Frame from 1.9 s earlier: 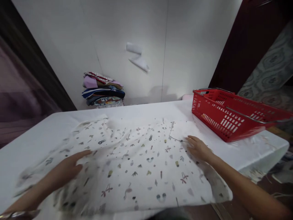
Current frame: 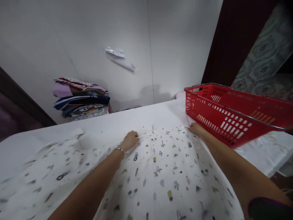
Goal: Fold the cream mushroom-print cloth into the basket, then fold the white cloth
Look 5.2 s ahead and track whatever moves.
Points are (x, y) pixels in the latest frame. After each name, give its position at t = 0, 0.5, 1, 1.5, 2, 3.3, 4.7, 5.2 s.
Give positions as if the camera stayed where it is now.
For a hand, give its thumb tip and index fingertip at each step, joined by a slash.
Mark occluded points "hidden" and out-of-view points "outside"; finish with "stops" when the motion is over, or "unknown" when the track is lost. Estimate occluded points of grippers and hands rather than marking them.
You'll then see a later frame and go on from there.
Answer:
cream mushroom-print cloth: (133, 174) (135, 172) (134, 169) (130, 170) (109, 192) (90, 204) (106, 193) (111, 192)
left hand: (137, 139)/(137, 139) (137, 126)/(138, 124) (139, 128)/(140, 127) (137, 126)/(138, 125) (125, 145)/(123, 144) (161, 182)/(161, 180) (215, 186)/(213, 184) (218, 181)/(218, 184)
right hand: (189, 129)/(189, 129) (189, 129)/(189, 128) (188, 128)/(188, 127) (198, 118)/(199, 117) (210, 128)/(209, 124) (221, 184)/(213, 172) (229, 190)/(228, 191) (231, 192)/(226, 189)

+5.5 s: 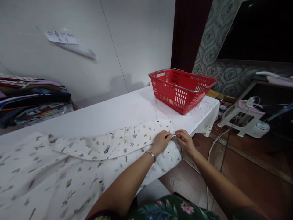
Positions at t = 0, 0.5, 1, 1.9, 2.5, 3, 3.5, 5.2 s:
cream mushroom-print cloth: (89, 165) (88, 166) (84, 172) (79, 177) (79, 178) (78, 180) (79, 179) (124, 145)
left hand: (170, 136)/(172, 137) (170, 137)/(172, 138) (153, 142)/(155, 135) (134, 144)/(138, 142) (134, 149)/(135, 149) (133, 147)/(135, 147) (131, 144)/(132, 141) (130, 108)/(130, 108)
right hand: (176, 137)/(174, 136) (175, 136)/(174, 135) (177, 131)/(176, 127) (178, 131)/(178, 128) (178, 130)/(178, 127) (178, 129)/(178, 125) (178, 127)/(178, 125) (150, 101)/(152, 96)

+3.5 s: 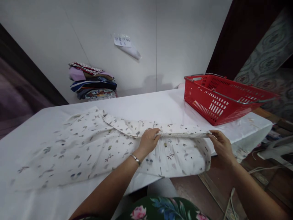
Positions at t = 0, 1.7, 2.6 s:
cream mushroom-print cloth: (120, 145) (148, 134) (133, 128)
left hand: (159, 134)/(161, 132) (159, 104)/(160, 104) (158, 127)/(159, 123)
right hand: (209, 134)/(209, 132) (179, 102)/(182, 97) (195, 123)/(194, 120)

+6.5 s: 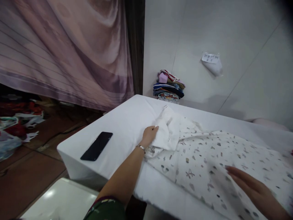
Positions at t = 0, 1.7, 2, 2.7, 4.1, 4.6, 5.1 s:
cream mushroom-print cloth: (211, 159) (183, 150) (179, 148) (188, 145) (192, 155) (189, 152) (183, 149)
left hand: (158, 127)/(156, 134) (129, 119)/(132, 120) (125, 119)/(127, 119) (138, 123)/(138, 127) (173, 122)/(176, 122) (175, 119)/(175, 120) (175, 113)/(176, 114)

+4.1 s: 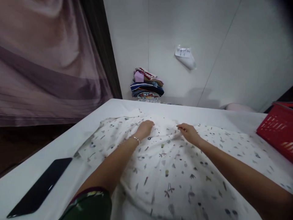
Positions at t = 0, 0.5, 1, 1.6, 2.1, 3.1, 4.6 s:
cream mushroom-print cloth: (174, 162) (171, 157) (167, 153) (164, 150) (164, 149) (164, 148) (173, 147)
left hand: (151, 127)/(154, 126) (154, 122)/(155, 123) (154, 116)/(156, 116) (148, 112)/(148, 112) (148, 113)/(148, 114) (171, 117)/(171, 117) (181, 124)/(179, 119)
right hand: (179, 129)/(175, 128) (181, 134)/(179, 133) (178, 122)/(178, 124) (171, 117)/(171, 118) (181, 120)/(181, 118) (207, 123)/(205, 124) (243, 138)/(243, 137)

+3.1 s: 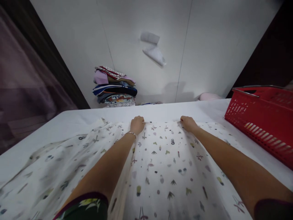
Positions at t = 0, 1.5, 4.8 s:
cream mushroom-print cloth: (140, 165) (150, 160) (187, 185)
left hand: (143, 123)/(143, 122) (156, 129)/(154, 123) (139, 209)/(136, 189)
right hand: (182, 121)/(181, 122) (216, 129)/(216, 128) (217, 152)/(212, 138)

